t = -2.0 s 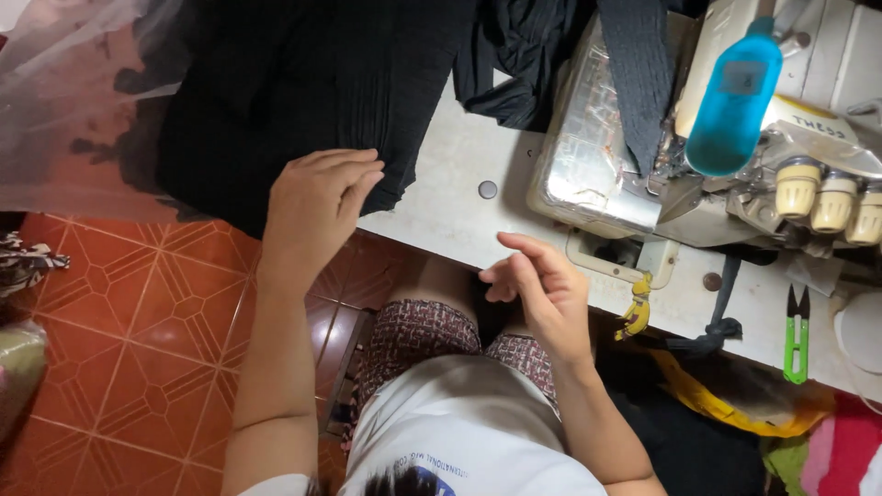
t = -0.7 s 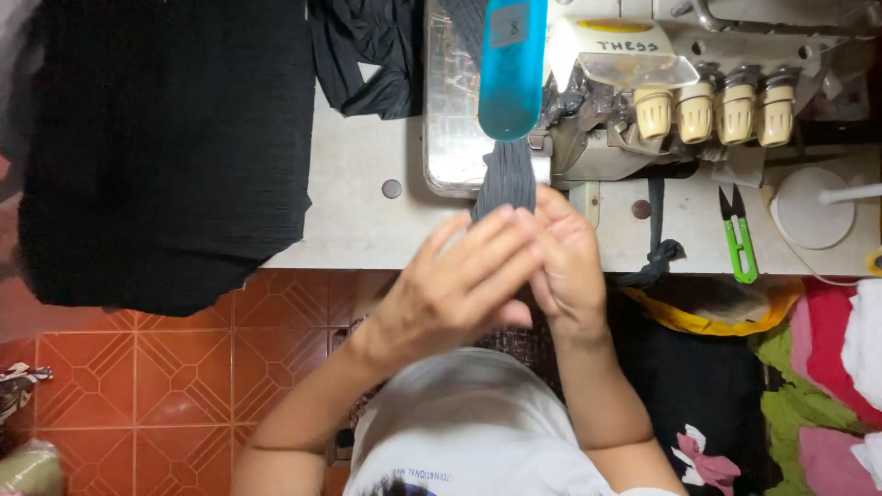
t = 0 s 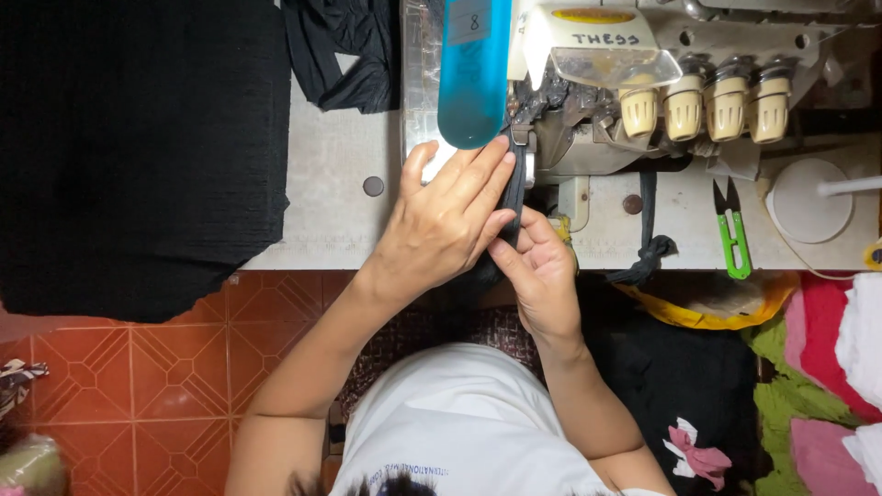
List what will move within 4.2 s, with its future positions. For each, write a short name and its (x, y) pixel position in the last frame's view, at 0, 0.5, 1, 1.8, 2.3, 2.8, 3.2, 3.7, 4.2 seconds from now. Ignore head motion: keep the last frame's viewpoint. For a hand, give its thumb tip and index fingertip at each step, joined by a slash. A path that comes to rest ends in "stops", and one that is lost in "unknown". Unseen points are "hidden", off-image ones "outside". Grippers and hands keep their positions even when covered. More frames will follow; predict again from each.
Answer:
dark ribbed fabric strip: (504, 220) (493, 228) (484, 195) (460, 72) (452, 52) (443, 30) stops
left hand: (513, 208)/(511, 158) (503, 202)/(496, 140) (505, 124)/(498, 27) outside unknown
right hand: (493, 242)/(498, 206) (491, 296)/(514, 255) (490, 280)/(504, 247) (493, 201)/(498, 163) (476, 205)/(493, 148) (443, 292)/(425, 270) (447, 295)/(429, 277) (448, 300)/(431, 285) (403, 278)/(376, 259)

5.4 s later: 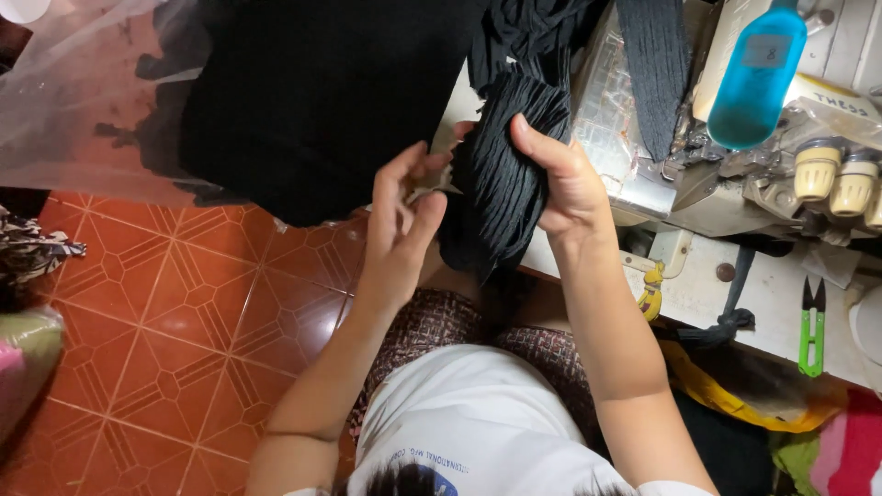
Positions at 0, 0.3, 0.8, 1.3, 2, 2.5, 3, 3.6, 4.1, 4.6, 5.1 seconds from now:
bundle of black fabric strips: (507, 172) (525, 118) (460, 104) (448, 165) (428, 197) (367, 111) (385, 122) stops
dark ribbed fabric strip: hidden hidden hidden hidden hidden hidden hidden (597, 244) (616, 237) (623, 232) (606, 247)
left hand: (440, 200)/(421, 145) (426, 160)/(427, 154) (369, 163)/(398, 87) (388, 199)/(292, 95) (442, 177)/(443, 133) outside outside (681, 215)/(670, 198) (672, 195)/(667, 186) (663, 159)/(654, 150) (644, 216)/(663, 160)
right hand: (498, 125)/(483, 120) (512, 116)/(501, 77) (445, 81)/(434, 51) (414, 177)/(411, 154) (402, 264)/(385, 226) (387, 212)/(378, 240) (531, 285)/(514, 252) (578, 262)/(577, 245) (586, 253)/(585, 237) (600, 268)/(599, 250) (588, 299)/(620, 271)

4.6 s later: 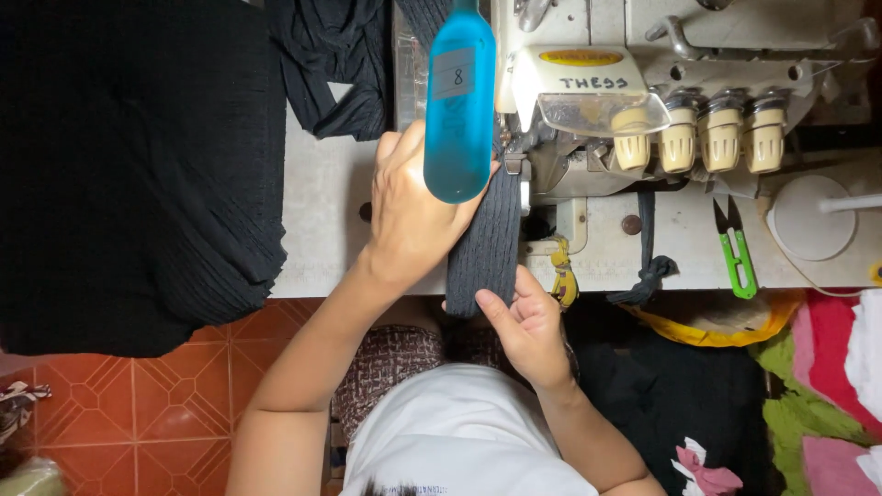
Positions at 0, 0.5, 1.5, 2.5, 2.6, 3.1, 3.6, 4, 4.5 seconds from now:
dark ribbed fabric strip: (488, 241) (483, 256) (480, 180) (417, 59) stops
dark ribbed fabric strip: hidden hidden hidden hidden hidden hidden (148, 241) (342, 255) (472, 273)
left hand: (484, 163)/(472, 155) (494, 225)/(485, 163) (495, 62)/(490, 8) (346, 13)/outside (312, 155)/(280, 132) (205, 286)/(172, 271) (186, 267)/(164, 271) (432, 341)/(418, 369) (402, 241)/(439, 227)
right hand: (472, 292)/(467, 271) (480, 321)/(504, 279) (485, 257)/(497, 212) (459, 303)/(462, 255) (453, 319)/(445, 284) (415, 330)/(398, 310) (319, 282)/(283, 266) (302, 212)/(279, 200) (497, 267)/(491, 237)

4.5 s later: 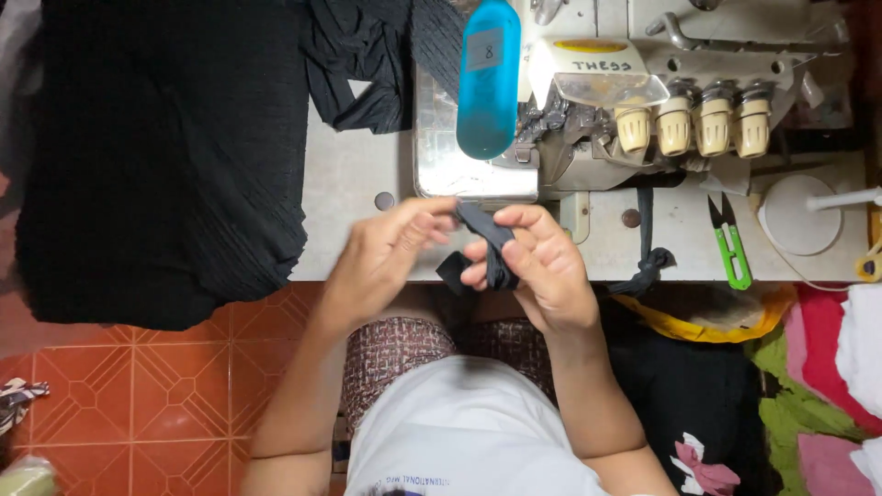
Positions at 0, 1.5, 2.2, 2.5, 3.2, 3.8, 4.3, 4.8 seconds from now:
dark ribbed fabric strip: (485, 248) (510, 229) (506, 230) (495, 229) (494, 163) (476, 74) (451, 36) (451, 36)
left hand: (423, 212)/(455, 204) (514, 184)/(514, 178) (506, 217)/(504, 175) (505, 194)/(494, 150) (503, 76)/(485, 17) outside (349, 209)/(322, 211) (228, 271)/(228, 256)
right hand: (508, 244)/(502, 218) (500, 260)/(496, 244) (502, 286)/(537, 236) (496, 295)/(504, 264) (501, 242)/(510, 206) (495, 210)/(514, 161) (461, 317)/(445, 303) (423, 327)/(406, 314)

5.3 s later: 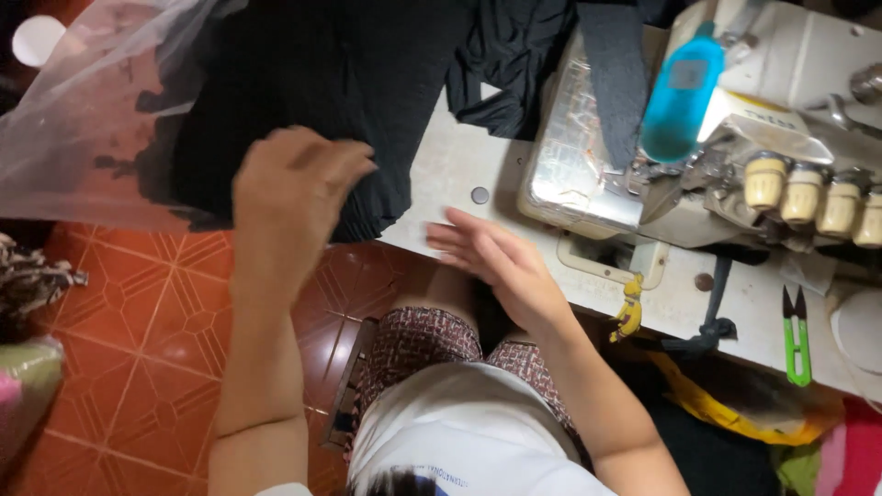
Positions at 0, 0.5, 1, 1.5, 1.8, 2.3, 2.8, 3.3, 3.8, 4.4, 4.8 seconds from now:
dark ribbed fabric strip: (356, 138) (566, 231) (603, 244) (584, 258) (579, 257) (592, 215) (599, 141) (616, 99) (602, 79) stops
dark ribbed fabric strip: hidden hidden hidden hidden hidden hidden hidden hidden hidden (396, 189) (454, 245)
left hand: (372, 158)/(373, 153) (576, 341)/(577, 341) (612, 267)/(619, 217) (611, 235)/(622, 191) (611, 225)/(634, 158) (631, 156)/(649, 83) (622, 90)/(640, 33) (595, 9)/(574, 38) (350, 224)/(322, 208) (453, 263)/(431, 270) (522, 314)/(511, 341)
right hand: (481, 236)/(446, 213) (584, 171)/(553, 157) (587, 269)/(579, 244) (569, 303)/(608, 272) (560, 319)/(587, 294) (576, 287)/(597, 260) (596, 243)/(615, 215) (582, 232)/(620, 192) (554, 286)/(544, 265) (460, 195)/(422, 221) (472, 239)/(459, 195)

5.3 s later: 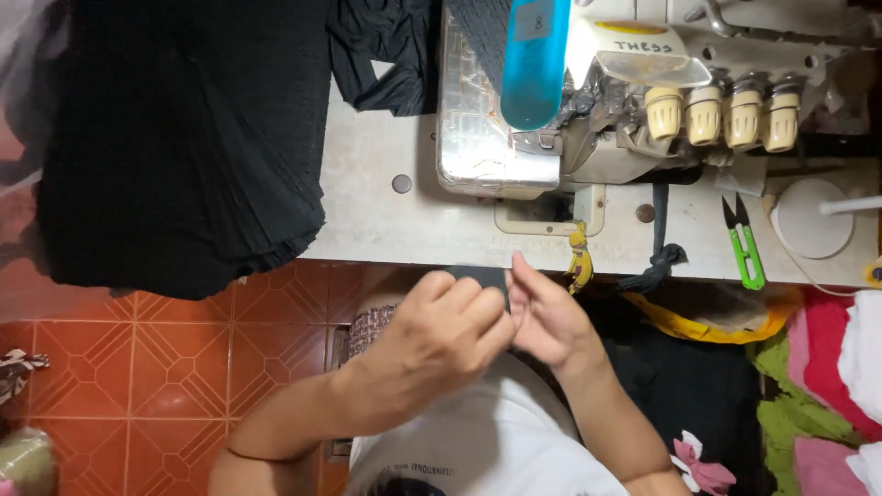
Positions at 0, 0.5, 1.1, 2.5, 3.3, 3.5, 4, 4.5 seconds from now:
dark ribbed fabric strip: (480, 280) (512, 197) (528, 219) (512, 135) (493, 35) (484, 26) stops
green thread snips: (743, 244) (743, 244) (743, 244) (743, 244) (743, 244) (743, 244) (722, 236) (714, 243)
left hand: (503, 305)/(498, 314) (542, 331)/(547, 262) (530, 216)/(529, 162) (513, 61)/outside outside (305, 158)/(274, 151) (221, 246)/(231, 234) (234, 244)/(273, 205)
right hand: (515, 257)/(520, 290) (515, 168)/(480, 170) (505, 255)/(498, 231) (516, 229)/(531, 191) (519, 223)/(532, 180) (730, 246)/(740, 232) (720, 214)/(737, 206) (507, 258)/(505, 249)

